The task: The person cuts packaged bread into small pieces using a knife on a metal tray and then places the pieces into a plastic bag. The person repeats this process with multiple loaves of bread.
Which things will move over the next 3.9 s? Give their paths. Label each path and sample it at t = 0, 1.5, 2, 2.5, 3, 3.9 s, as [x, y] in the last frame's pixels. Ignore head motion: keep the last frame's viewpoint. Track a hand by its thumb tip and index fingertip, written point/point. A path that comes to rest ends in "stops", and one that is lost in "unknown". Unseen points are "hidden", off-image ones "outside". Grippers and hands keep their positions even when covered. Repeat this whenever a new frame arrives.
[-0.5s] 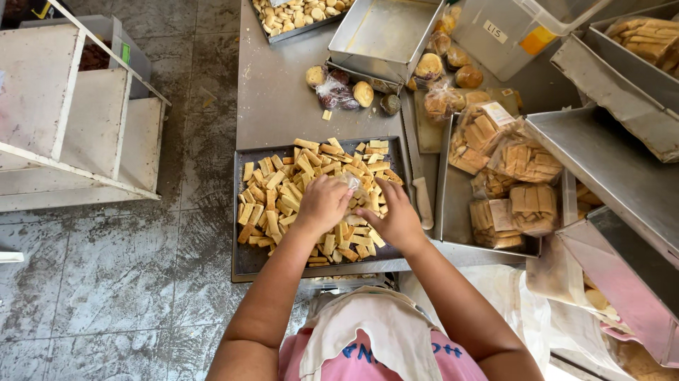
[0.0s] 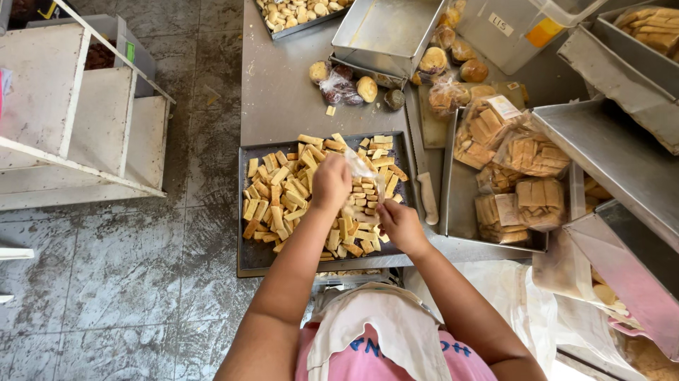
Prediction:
clear plastic bread bag: [363, 180] [372, 202] [405, 160] [486, 273] hidden hidden
bunch of toasted bread sticks: [364, 199] [372, 217] [389, 210] [400, 204] [397, 183] [385, 163]
left hand: [349, 163]/[348, 169] [365, 198]/[358, 204] [379, 215]/[375, 200] [413, 215]/[418, 189] [402, 195]/[404, 179] [390, 139]/[387, 124]
right hand: [376, 206]/[378, 215] [379, 192]/[378, 182] [431, 159]/[437, 144] [532, 289]/[520, 275] [585, 358]/[589, 362] [460, 281]/[454, 274]

